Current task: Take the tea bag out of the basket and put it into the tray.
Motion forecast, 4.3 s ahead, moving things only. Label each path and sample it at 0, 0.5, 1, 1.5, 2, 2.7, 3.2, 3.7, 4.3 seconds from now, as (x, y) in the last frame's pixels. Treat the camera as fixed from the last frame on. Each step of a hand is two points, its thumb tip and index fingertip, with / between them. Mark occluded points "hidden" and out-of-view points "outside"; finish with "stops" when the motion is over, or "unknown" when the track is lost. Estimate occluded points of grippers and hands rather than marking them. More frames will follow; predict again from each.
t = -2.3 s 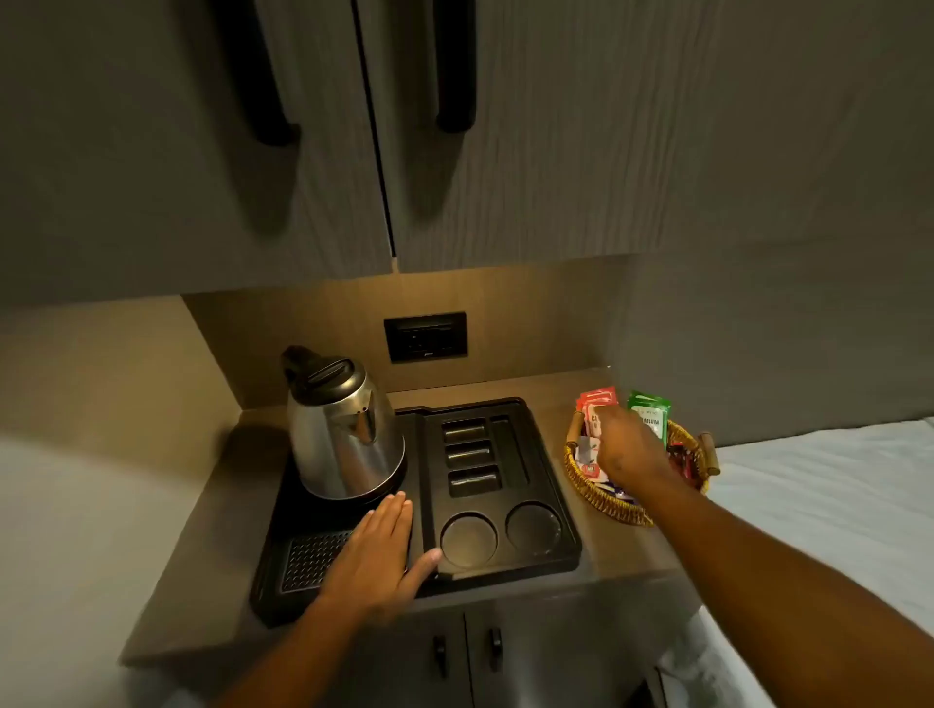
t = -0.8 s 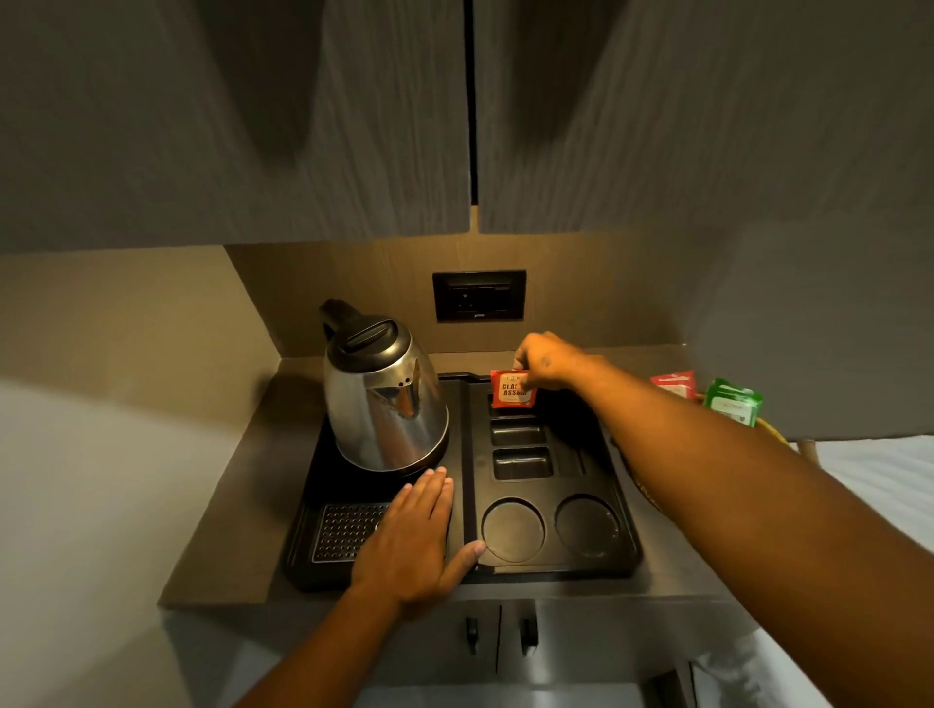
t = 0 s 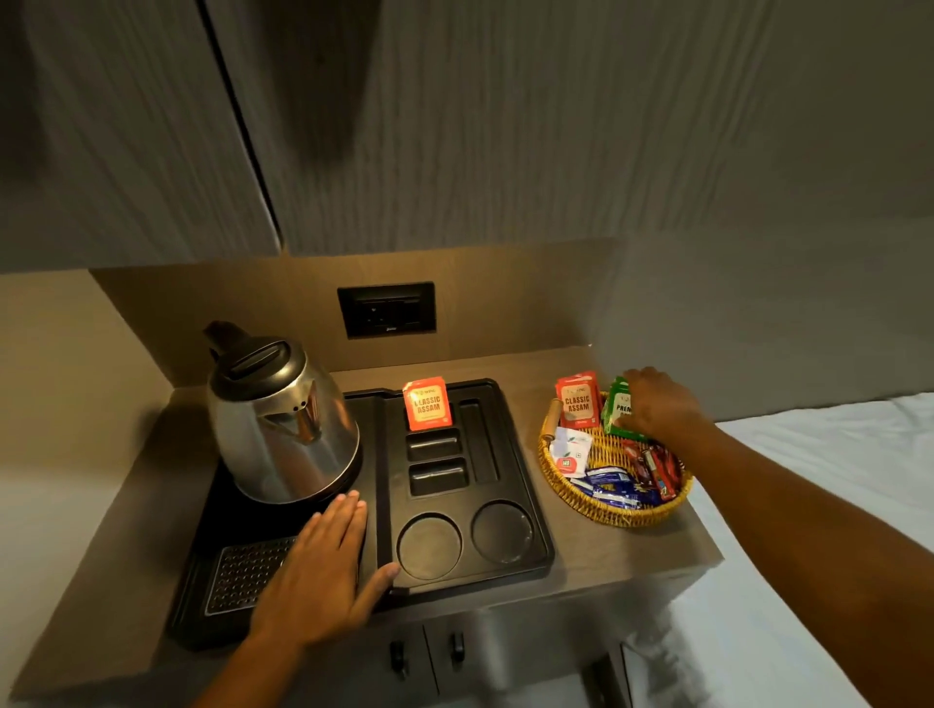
green Premium Green tea bag: (622, 407) (627, 401) (430, 428) stops
white sachet with red logo: (571, 453) (571, 453) (571, 453) (571, 453) (582, 449) (436, 470) stops
blue sachet: (610, 480) (610, 480) (610, 480) (610, 480) (610, 480) (604, 482) (600, 482) (536, 410) (464, 414)
right hand: (617, 426)/(629, 381) (635, 399)/(631, 387) (432, 427)/(425, 413) (583, 432)/(585, 409) (594, 449)/(597, 448) (480, 452)/(471, 420) (610, 504)/(593, 472) (523, 438)/(539, 428) (463, 424)/(477, 415)

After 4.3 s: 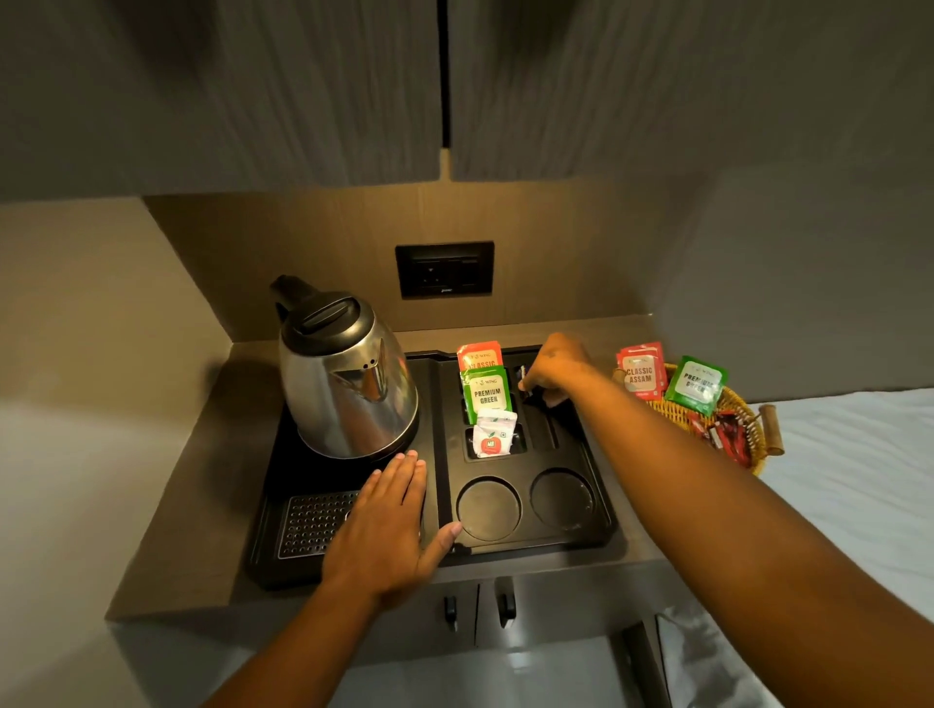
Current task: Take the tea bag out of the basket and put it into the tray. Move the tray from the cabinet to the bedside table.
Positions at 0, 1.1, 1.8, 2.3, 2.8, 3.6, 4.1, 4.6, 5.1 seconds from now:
red Classic Assam tea bag: (480, 358) (480, 358) (480, 358) (480, 358) (478, 355) (889, 444) hidden hidden hidden
green Premium Green tea bag: (487, 393) (487, 393) (487, 393) (487, 393) (485, 390) (861, 487) hidden hidden hidden
white sachet with red logo: (493, 434) (493, 434) (493, 434) (493, 434) (489, 432) (848, 553) hidden hidden hidden
blue sachet: (522, 380) (529, 382) (529, 382) (529, 382) (532, 380) outside hidden hidden hidden
red coffee stick sachet: hidden (654, 388) (529, 413) (525, 410) (529, 414) (916, 533) hidden hidden hidden
black compartment tray: (432, 463) (432, 463) (432, 463) (431, 460) (426, 459) (731, 570) outside hidden hidden
steel electric kettle: (346, 380) (346, 380) (346, 380) (346, 380) (334, 367) (658, 398) hidden hidden hidden
left hand: (455, 520)/(423, 454) (455, 520)/(420, 455) (422, 515)/(413, 473) (291, 445)/(289, 443) (258, 428)/(257, 439) (495, 446)/(492, 464) outside unknown
right hand: (519, 389)/(534, 381) (625, 382)/(644, 398) (549, 423)/(566, 417) (541, 419)/(554, 420) (561, 421)/(566, 426) outside unknown

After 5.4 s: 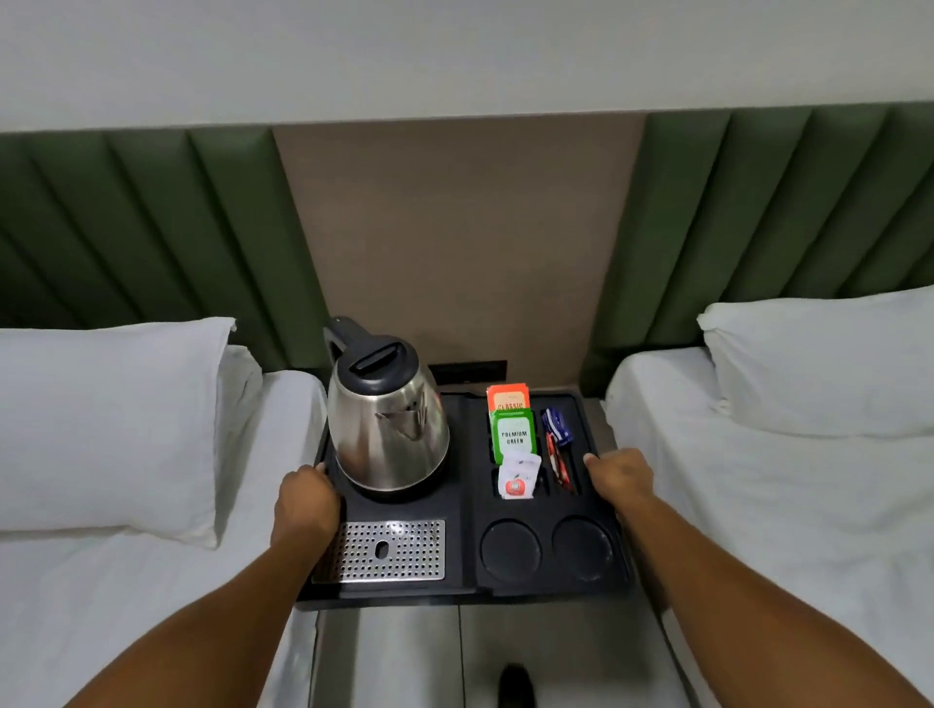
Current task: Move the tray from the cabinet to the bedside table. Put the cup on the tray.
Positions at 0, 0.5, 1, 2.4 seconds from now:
red Classic Assam tea bag: (508, 399) (482, 396) (474, 413) (484, 407)
green Premium Green tea bag: (514, 434) (485, 417) (479, 431) (485, 423)
white sachet with red logo: (518, 476) (489, 441) (483, 451) (487, 435)
blue sachet: (556, 426) (510, 410) (501, 425) (503, 416)
red coffee stick sachet: (558, 463) (511, 431) (502, 442) (503, 430)
black compartment tray: (464, 496) (458, 447) (456, 455) (463, 445)
steel electric kettle: (385, 416) (416, 406) (419, 422) (426, 417)
white cup: (561, 450) (561, 450) (561, 450) (504, 462)
white cup: (577, 431) (577, 431) (577, 431) (532, 444)
left hand: (316, 475)/(322, 498) (377, 445)/(378, 458) (384, 454)/(384, 468) (503, 470)/(507, 446)
right hand: (581, 458)/(589, 483) (525, 429)/(536, 436) (520, 444)/(523, 449) (526, 448)/(531, 430)

